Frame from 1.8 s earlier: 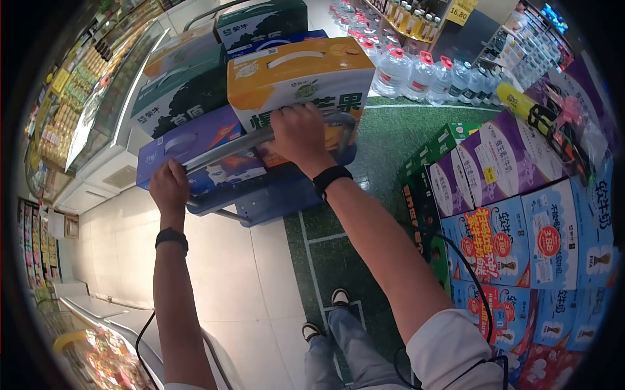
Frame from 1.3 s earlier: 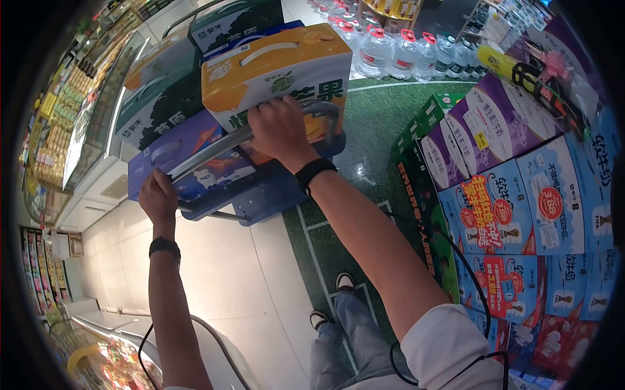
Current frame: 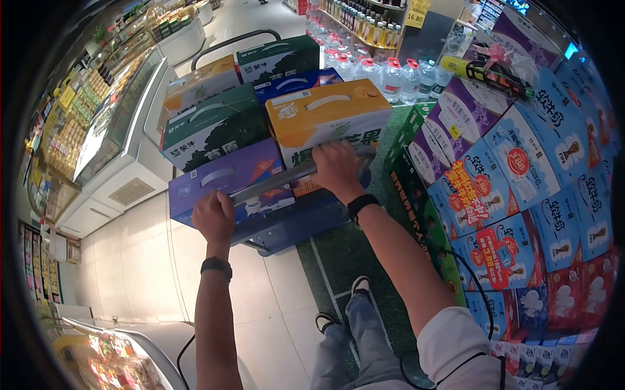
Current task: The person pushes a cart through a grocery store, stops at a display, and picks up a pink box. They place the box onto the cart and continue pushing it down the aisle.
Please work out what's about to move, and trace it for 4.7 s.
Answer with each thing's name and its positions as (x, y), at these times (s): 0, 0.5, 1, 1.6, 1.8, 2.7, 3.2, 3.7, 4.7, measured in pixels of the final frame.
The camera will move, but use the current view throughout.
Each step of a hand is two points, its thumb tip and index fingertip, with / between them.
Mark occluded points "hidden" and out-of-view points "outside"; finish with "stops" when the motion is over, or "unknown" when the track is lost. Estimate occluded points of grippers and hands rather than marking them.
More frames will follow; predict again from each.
blue platform cart loaded with boxes: (266, 151) (268, 154) (280, 151) (294, 161) (299, 158) (335, 203) (342, 257) (353, 293) (376, 316)
left hand: (220, 192)/(221, 203) (216, 194)/(217, 205) (217, 195)/(217, 205) (223, 224)/(222, 234) (226, 235)/(225, 243) (262, 301)/(256, 306) (289, 331)/(283, 335) (312, 358)/(306, 362) (320, 383)/(313, 380)
right hand: (315, 165)/(319, 160) (318, 168)/(322, 165) (322, 173)/(328, 168) (336, 197)/(340, 193) (340, 205)/(345, 201) (377, 257)/(379, 255) (394, 285)/(398, 280) (408, 309)/(415, 304) (409, 331)/(414, 327)

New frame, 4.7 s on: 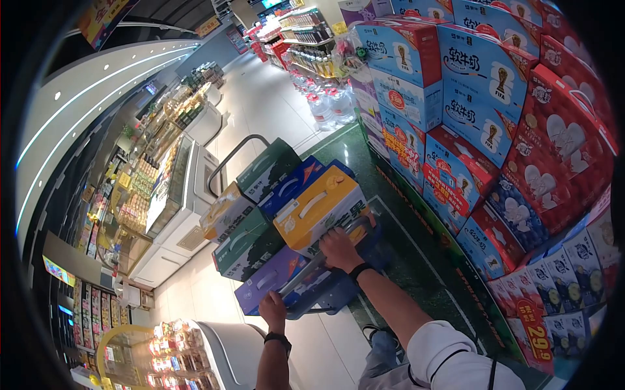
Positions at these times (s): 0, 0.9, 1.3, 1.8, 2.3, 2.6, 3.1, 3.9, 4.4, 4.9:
blue platform cart loaded with boxes: (288, 239) (303, 256) (309, 267) (318, 293) (316, 317) (311, 319) (316, 326) (355, 337) (379, 345) (388, 354)
left hand: (272, 291)/(277, 298) (288, 318)/(291, 324) (299, 327)/(302, 332) (313, 344)/(316, 348) (325, 367)/(327, 370) (327, 378)/(330, 381) (329, 377)/(332, 379) (338, 389)/(339, 389) outside outside
right hand: (326, 253)/(326, 248) (347, 274)/(345, 269) (359, 283)/(359, 278) (377, 300)/(379, 294) (391, 325)/(393, 316) (399, 329)/(400, 319) (401, 328)/(400, 320) (408, 352)/(411, 344) (421, 371)/(425, 362) (435, 385)/(436, 378)

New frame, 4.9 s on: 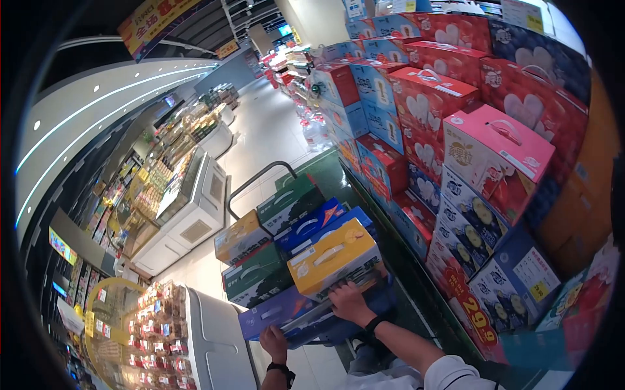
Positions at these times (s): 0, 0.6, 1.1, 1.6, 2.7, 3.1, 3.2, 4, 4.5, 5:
blue platform cart loaded with boxes: (298, 265) (299, 267) (299, 272) (296, 270) (310, 267) (308, 269) (305, 269) (295, 278) (285, 289) (281, 306)
left hand: (273, 327)/(275, 330) (277, 336)/(279, 342) (276, 333)/(279, 340) (275, 332)/(279, 337) (274, 332)/(277, 337) (277, 330)/(280, 334) (288, 327)/(289, 332) (313, 313)/(312, 320) (316, 335)/(315, 333) outside
right hand: (334, 304)/(333, 295) (371, 307)/(367, 299) (449, 282)/(448, 284) (523, 269)/(521, 268) (519, 273)/(518, 274) (518, 273)/(518, 273) (518, 272)/(518, 272) (515, 274)/(515, 274) (358, 343)/(356, 344) (328, 326)/(328, 332)

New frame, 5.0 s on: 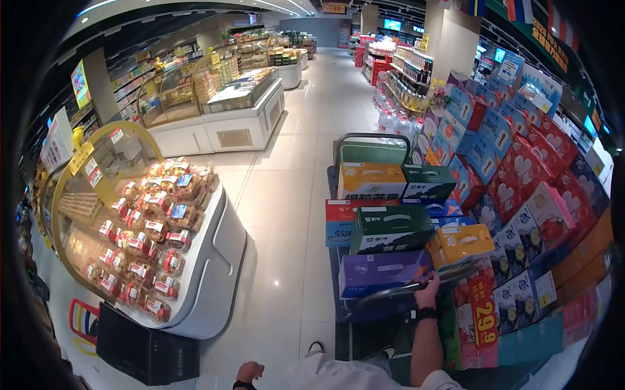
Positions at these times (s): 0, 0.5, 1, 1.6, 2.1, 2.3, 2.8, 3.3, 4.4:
blue platform cart loaded with boxes: (391, 242) (390, 254) (405, 298) (422, 351) (425, 370) (420, 379) (423, 387) (423, 386) hidden
left hand: (262, 367)/(261, 371) outside (244, 377)/(246, 380) (250, 386)/(249, 389) (301, 354)/(299, 355) (329, 341)/(327, 339) (326, 360)/(324, 359) (258, 371)/(254, 374) unknown
right hand: (432, 271)/(430, 277) (437, 289)/(436, 293) (447, 348)/(445, 352) outside outside outside outside unknown

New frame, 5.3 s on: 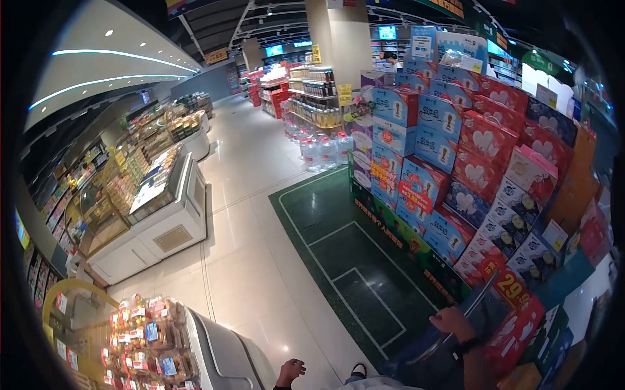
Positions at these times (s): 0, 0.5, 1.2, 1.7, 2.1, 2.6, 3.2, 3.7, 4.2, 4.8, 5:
blue platform cart loaded with boxes: (483, 346) (483, 353) (483, 361) (479, 361) (484, 360) (493, 357) (503, 366) stops
pink milk gift box: (531, 173) (531, 173) (531, 173) (531, 173) (531, 173) (531, 173) (531, 173) (531, 170) (527, 169) (518, 197) (513, 198)

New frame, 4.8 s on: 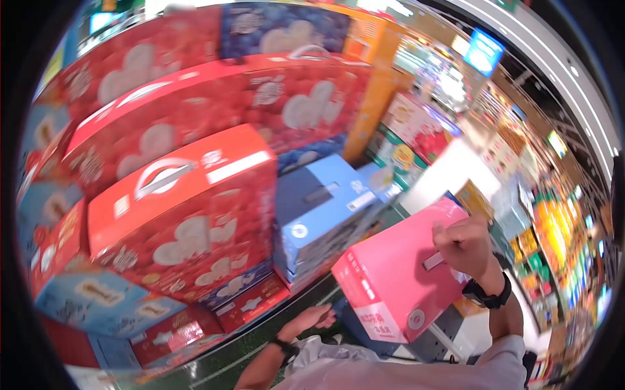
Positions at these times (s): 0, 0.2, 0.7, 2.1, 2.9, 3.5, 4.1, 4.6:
pink milk gift box: (405, 273) (419, 292) (414, 309) (448, 293) (464, 273) (448, 287) (422, 288) (428, 290)
left hand: (328, 305)/(333, 315) (395, 279)/(407, 291) (396, 313)/(404, 325) (406, 336)/(405, 348) (281, 351)/(280, 357) (327, 332)/(323, 337) (354, 309)/(348, 316) (377, 293)/(370, 296)
right hand: (438, 226)/(454, 247) (453, 258)/(472, 279) (450, 245)/(458, 263) (478, 269)/(489, 279) (480, 269)/(482, 278) (449, 283)/(444, 282) (418, 282)/(416, 286) (449, 322)/(447, 330)

